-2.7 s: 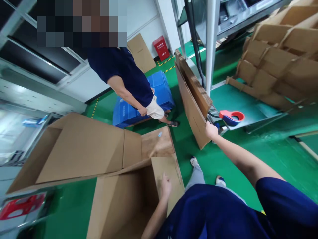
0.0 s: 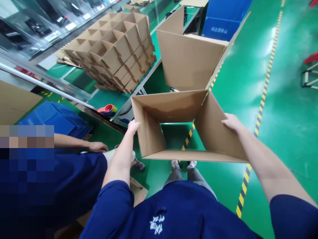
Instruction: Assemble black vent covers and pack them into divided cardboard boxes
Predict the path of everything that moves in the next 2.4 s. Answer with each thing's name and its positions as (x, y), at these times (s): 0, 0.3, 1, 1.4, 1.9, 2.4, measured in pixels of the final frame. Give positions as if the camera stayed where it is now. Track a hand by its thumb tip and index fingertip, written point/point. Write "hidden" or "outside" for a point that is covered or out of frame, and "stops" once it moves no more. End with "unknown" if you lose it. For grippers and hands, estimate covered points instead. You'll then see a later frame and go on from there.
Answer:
brown cardboard box: (181, 126) (185, 135) (189, 131) (188, 126) (189, 128) (179, 129)
left hand: (141, 124)/(138, 123) (166, 133)/(158, 123) (173, 155)/(173, 149) (179, 128)/(176, 127) (176, 132)/(170, 130) (175, 124)/(171, 120)
right hand: (223, 123)/(221, 120) (202, 127)/(203, 117) (180, 140)/(174, 137) (187, 95)/(186, 94) (190, 129)/(188, 122) (186, 149)/(182, 142)

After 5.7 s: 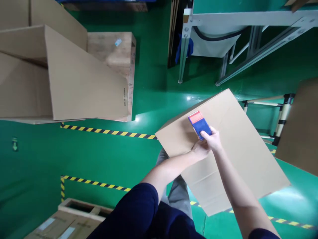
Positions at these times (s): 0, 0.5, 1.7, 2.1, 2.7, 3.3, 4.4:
brown cardboard box: (221, 151) (219, 147) (219, 149) (219, 152) (222, 152) (226, 151) (236, 165)
blue and orange tape dispenser: (200, 125) (202, 128) (202, 132) (240, 186) (251, 201) (252, 201) hidden
left hand: (209, 149)/(213, 146) (194, 110)/(195, 116) (192, 108)/(189, 111) (190, 104)/(186, 104) unknown
right hand: (200, 131)/(202, 130) (200, 134)/(201, 136) (200, 131)/(201, 137) (233, 184)/(232, 183) (245, 200)/(244, 194) (247, 198)/(244, 196) unknown

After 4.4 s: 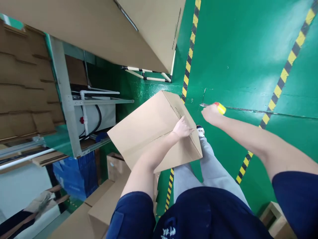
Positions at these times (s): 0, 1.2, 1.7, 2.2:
blue and orange tape dispenser: hidden (187, 133) (193, 142) (212, 172)
left hand: (195, 130)/(193, 130) (162, 83)/(162, 82) (162, 90)/(164, 92) (161, 85)/(160, 83)

